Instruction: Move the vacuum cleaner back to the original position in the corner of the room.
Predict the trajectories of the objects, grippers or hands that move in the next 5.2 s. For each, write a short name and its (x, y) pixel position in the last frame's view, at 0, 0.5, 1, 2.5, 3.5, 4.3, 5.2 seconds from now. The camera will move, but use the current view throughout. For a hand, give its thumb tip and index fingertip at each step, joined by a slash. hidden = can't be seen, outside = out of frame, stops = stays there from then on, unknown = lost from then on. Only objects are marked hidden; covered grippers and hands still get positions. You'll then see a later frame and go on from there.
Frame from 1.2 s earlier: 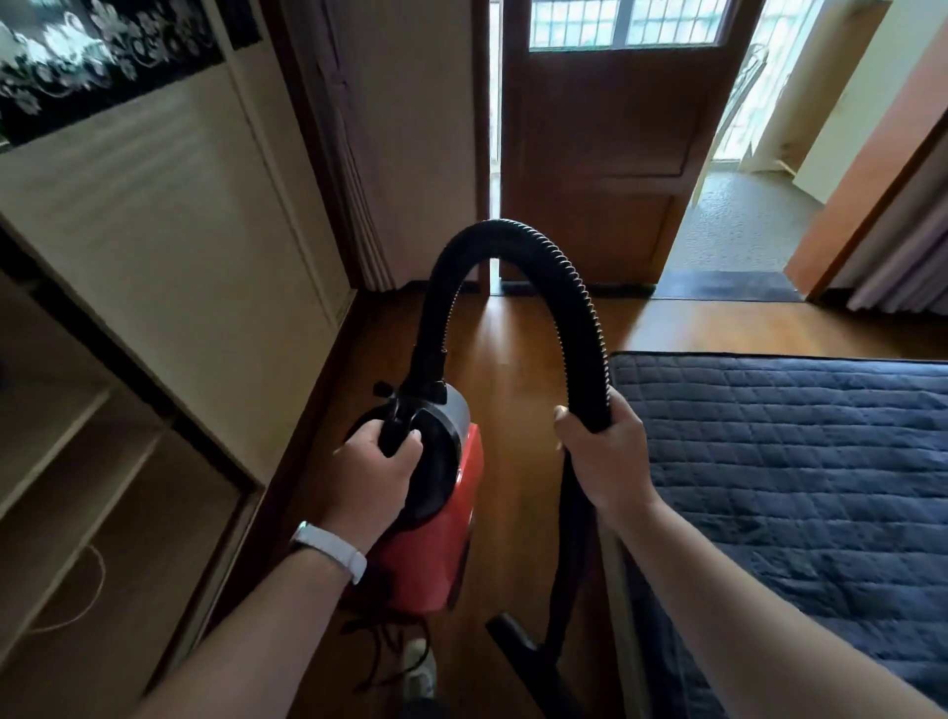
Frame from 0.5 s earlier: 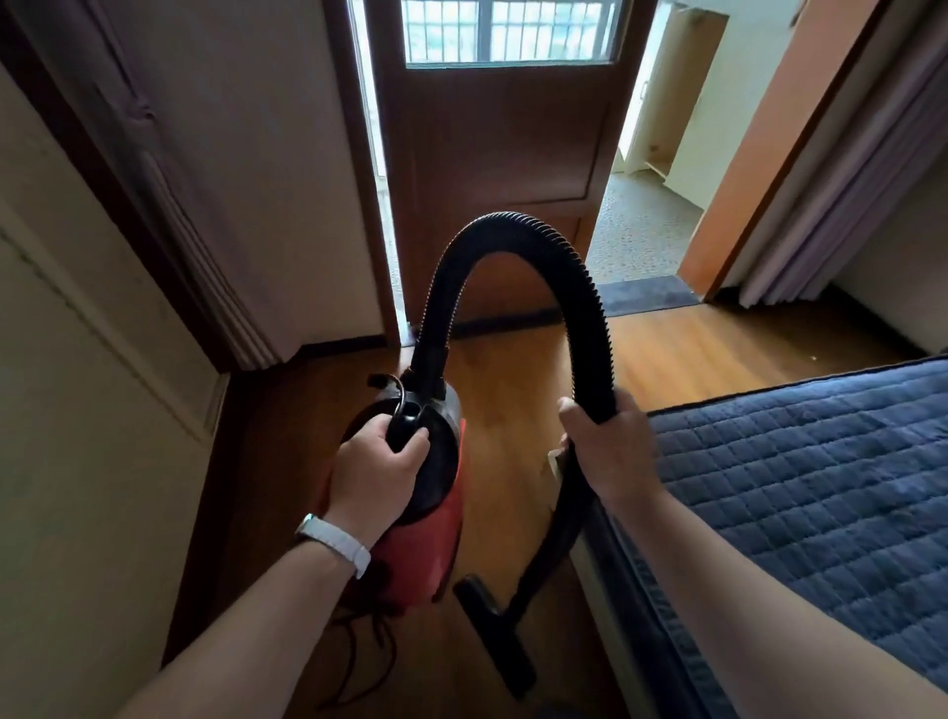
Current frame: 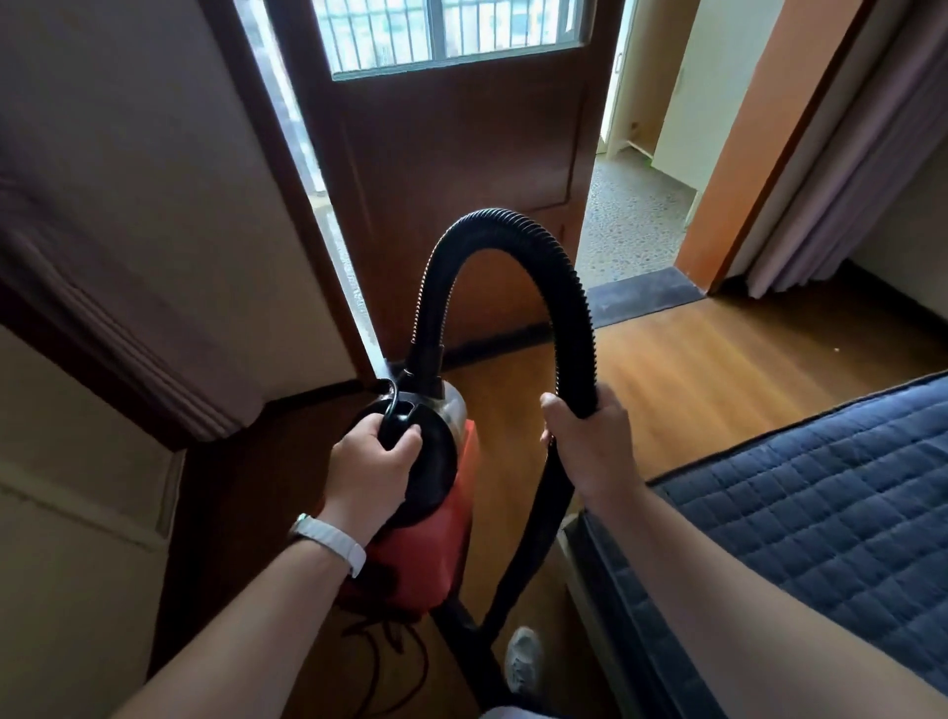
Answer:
red canister vacuum cleaner with black hose: (419, 504) (478, 314) (490, 216) (755, 144) (882, 122) outside outside
left hand: (413, 426)/(411, 443) (482, 262)/(477, 275) (511, 188)/(505, 196) (777, 131)/(777, 133) (906, 115)/(898, 119) outside outside
right hand: (545, 402)/(555, 409) (586, 250)/(594, 252) (591, 172)/(598, 177) (868, 122)/(875, 116) outside outside outside

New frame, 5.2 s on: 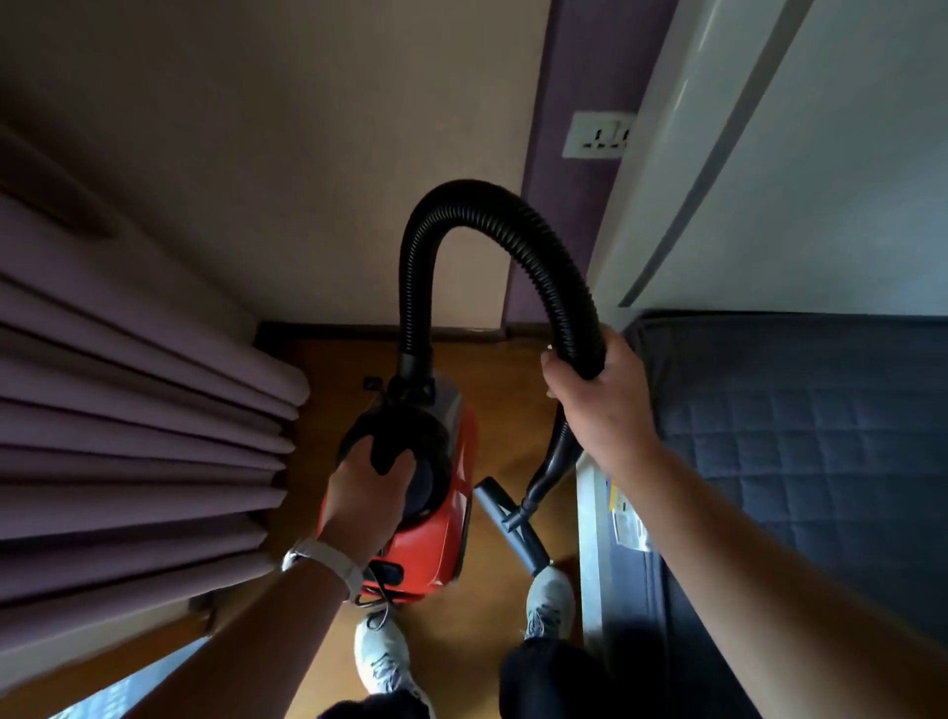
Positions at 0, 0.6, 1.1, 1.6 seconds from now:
red canister vacuum cleaner with black hose: (415, 497) (447, 474) (431, 465) (453, 446)
left hand: (409, 450)/(399, 455) (437, 430)/(434, 438) (428, 428)/(428, 429) (452, 405)/(450, 405)
right hand: (544, 361)/(558, 356) (502, 358)/(514, 342) (525, 363)/(534, 357) (506, 323)/(514, 322)

